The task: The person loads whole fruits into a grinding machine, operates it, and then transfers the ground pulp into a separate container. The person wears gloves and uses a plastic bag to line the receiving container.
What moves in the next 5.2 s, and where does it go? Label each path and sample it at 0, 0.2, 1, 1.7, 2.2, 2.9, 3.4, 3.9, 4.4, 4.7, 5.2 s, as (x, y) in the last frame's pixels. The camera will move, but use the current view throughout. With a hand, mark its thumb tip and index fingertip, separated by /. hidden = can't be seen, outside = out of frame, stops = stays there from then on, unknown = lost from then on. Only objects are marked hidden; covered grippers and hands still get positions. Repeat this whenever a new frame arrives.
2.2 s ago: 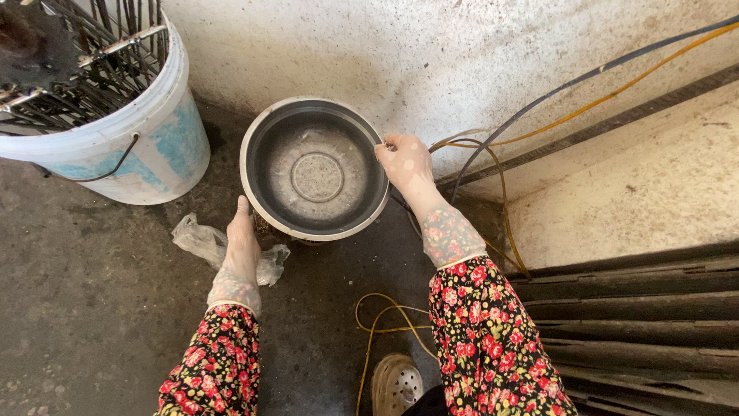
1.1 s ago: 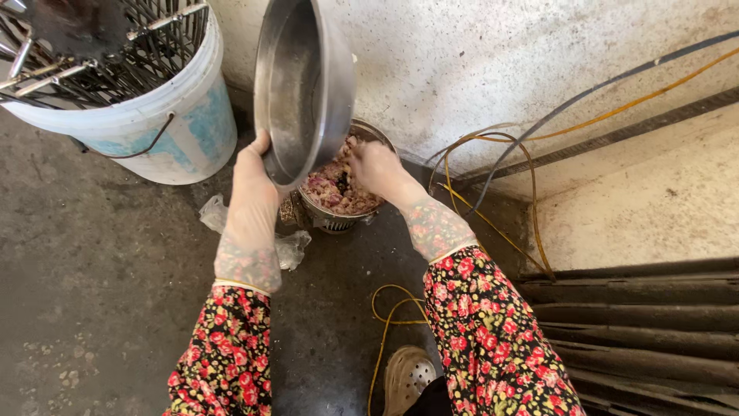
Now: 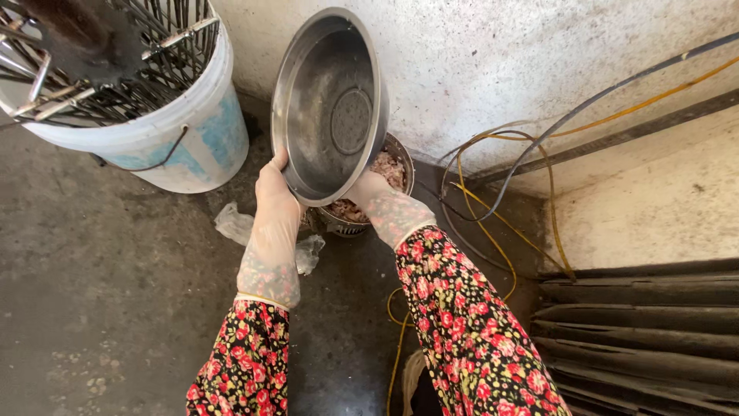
right hand: (333, 179)/(323, 159) (334, 190)/(321, 169) (357, 189)/(349, 174) (370, 194)/(363, 174) (356, 217)/(372, 168) (357, 179)/(371, 190) (340, 206)/(354, 213) (329, 176)/(332, 151) (369, 191)/(364, 180) (332, 165)/(324, 146) (356, 167)/(342, 152)

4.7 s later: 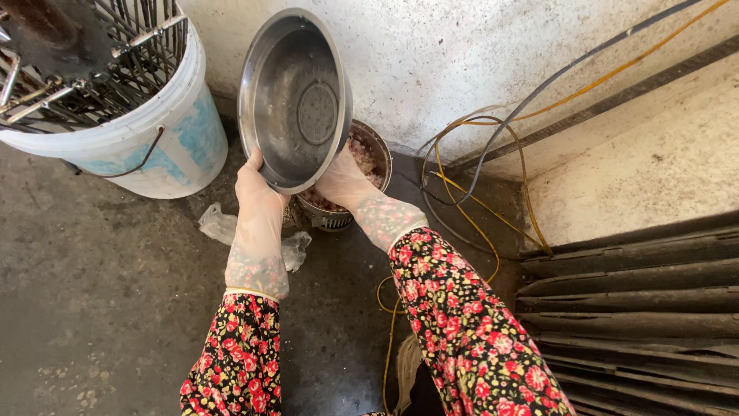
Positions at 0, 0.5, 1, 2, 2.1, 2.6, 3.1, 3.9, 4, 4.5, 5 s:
stainless steel bowl: (296, 102) (295, 100) (319, 130) (326, 150) (326, 150) (326, 150) (326, 150) (326, 150) (326, 151) (265, 71) (284, 86)
left hand: (254, 148)/(268, 140) (248, 145)/(261, 137) (247, 123)/(256, 124) (266, 206)/(271, 206) (278, 213)/(279, 208) (257, 199)/(270, 198) (268, 191)/(264, 203) (257, 133)/(257, 148) (274, 145)/(253, 156) (258, 148)/(270, 145) (271, 155)/(283, 156)
right hand: (310, 157)/(301, 139) (335, 159)/(321, 146) (396, 117)/(392, 110) (390, 95)/(385, 90) (388, 93)/(382, 89) (344, 113)/(334, 109) (337, 120)/(329, 118) (376, 104)/(368, 102) (381, 98)/(373, 96) (359, 154)/(342, 139) (327, 157)/(325, 149)

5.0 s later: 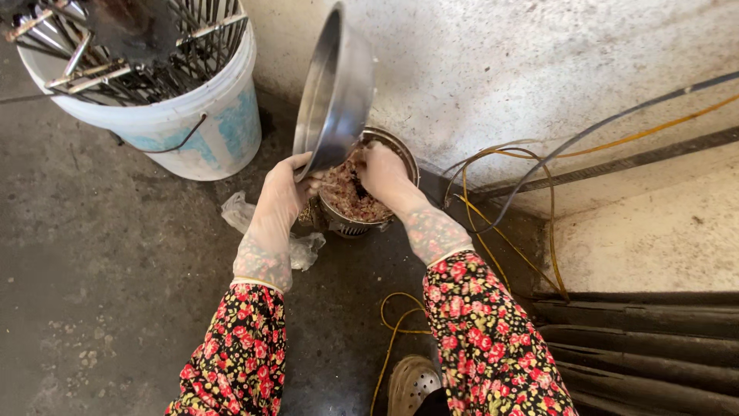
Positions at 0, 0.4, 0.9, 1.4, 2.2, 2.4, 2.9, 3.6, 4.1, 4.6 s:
stainless steel bowl: (334, 92) (341, 94) (351, 98) (352, 102) (350, 97) (350, 95) (352, 97) (355, 104) stops
right hand: (358, 165)/(358, 157) (351, 187)/(348, 180) (370, 181)/(370, 169) (330, 179)/(328, 182) (374, 162)/(380, 159) (363, 149)/(366, 151) (383, 216)/(389, 191) (395, 213)/(393, 210) (383, 186)/(382, 181) (387, 176)/(387, 176)

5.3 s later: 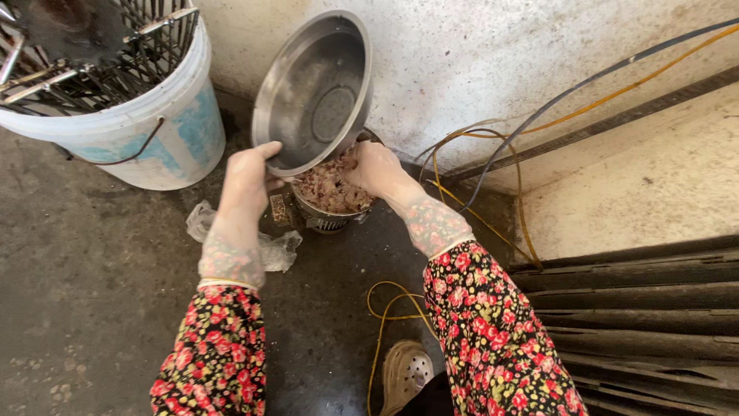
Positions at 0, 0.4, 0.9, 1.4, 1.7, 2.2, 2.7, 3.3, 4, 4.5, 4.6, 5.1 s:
stainless steel bowl: (313, 95) (337, 156) stops
clear plastic bag: (268, 248) (268, 248) (268, 248) (268, 248) (268, 248) (268, 248) (265, 236) (175, 196) (298, 117) (319, 143) (313, 145) (319, 133)
left hand: (275, 143)/(282, 151) (275, 152)/(267, 165) (263, 175)/(264, 182) (260, 186)/(271, 196) (259, 185)/(265, 193) (262, 186)/(265, 188) (248, 225)/(225, 240) (236, 203)/(233, 194) (231, 82)/(239, 41) (274, 134)/(278, 126) (274, 134)/(282, 113) (295, 145)/(291, 124)
right hand: (353, 177)/(355, 169) (416, 109)/(412, 106) (395, 111)/(397, 109) (413, 97)/(409, 95) (410, 99)/(407, 97) (401, 99)/(398, 99) (372, 108)/(365, 108) (323, 165)/(313, 163) (368, 168)/(365, 106) (383, 186)/(367, 136) (380, 187)/(363, 138) (381, 178)/(368, 130)

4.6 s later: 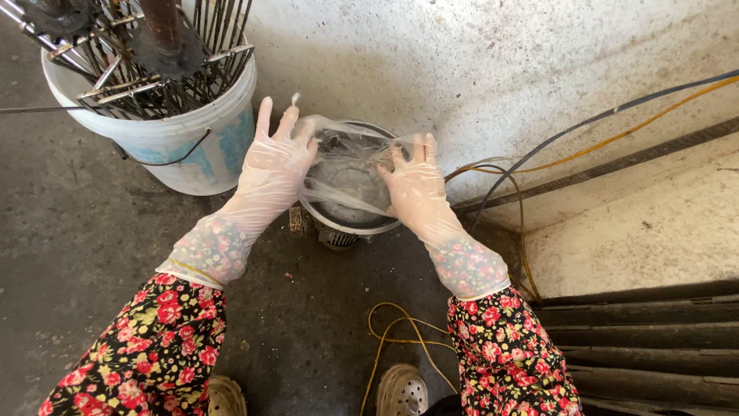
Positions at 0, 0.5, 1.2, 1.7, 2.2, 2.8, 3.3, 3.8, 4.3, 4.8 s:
stainless steel bowl: (352, 178) (352, 178) (352, 178) (352, 178) (352, 178) (352, 178) (352, 178) (352, 178) (333, 172) (215, 282)
clear plastic bag: (349, 166) (355, 160) (351, 156) (369, 158) (370, 159) (368, 158) (355, 151) (360, 149) (338, 142) (224, 269)
left hand: (303, 157)/(312, 140) (320, 168)/(318, 150) (312, 111)/(312, 124) (332, 159)/(334, 143) (335, 160)/(335, 140) (309, 183)/(308, 178) (295, 148)/(293, 136) (314, 170)/(315, 131) (281, 189)/(281, 161) (165, 298)/(167, 288)
right hand: (392, 211)/(380, 166) (393, 202)/(385, 159) (397, 175)/(400, 173) (420, 146)/(418, 145) (423, 144)/(423, 142) (415, 168)/(423, 146) (389, 173)/(386, 137) (398, 172)/(387, 120) (382, 145)/(382, 134) (331, 200)/(328, 187)

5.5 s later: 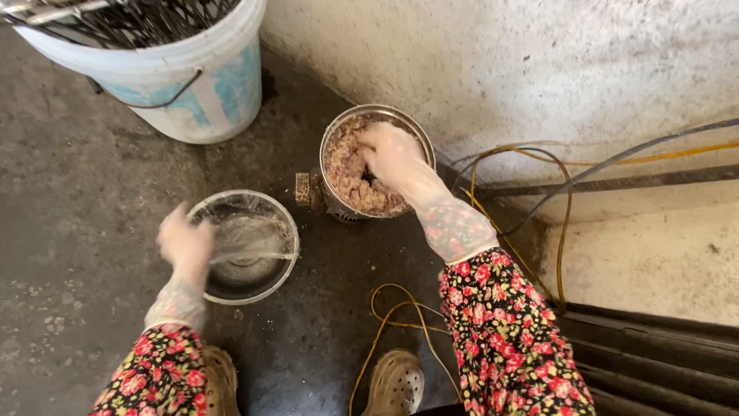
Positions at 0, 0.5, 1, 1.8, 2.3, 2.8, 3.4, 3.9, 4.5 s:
clear plastic bag: (245, 237) (245, 237) (245, 237) (245, 237) (249, 246) (247, 253) (257, 248) (252, 248) (257, 242)
handful of pinkish ground pulp: hidden hidden hidden (356, 177) (417, 163) (268, 244) (269, 253) (266, 251) (269, 243)
left hand: (211, 218)/(193, 209) (325, 147)/(331, 134) (319, 152)/(331, 139) (327, 156)/(341, 143) (248, 259)/(247, 257) (262, 300)/(261, 291) (273, 318)/(270, 297) (270, 318)/(267, 304) (275, 320)/(273, 306)
right hand: (363, 151)/(359, 140) (352, 147)/(351, 147) (336, 156)/(335, 161) (353, 186)/(358, 191) (334, 189)/(332, 194) (268, 223)/(265, 223) (289, 240)/(289, 232) (285, 253)/(287, 249) (265, 265)/(265, 263)

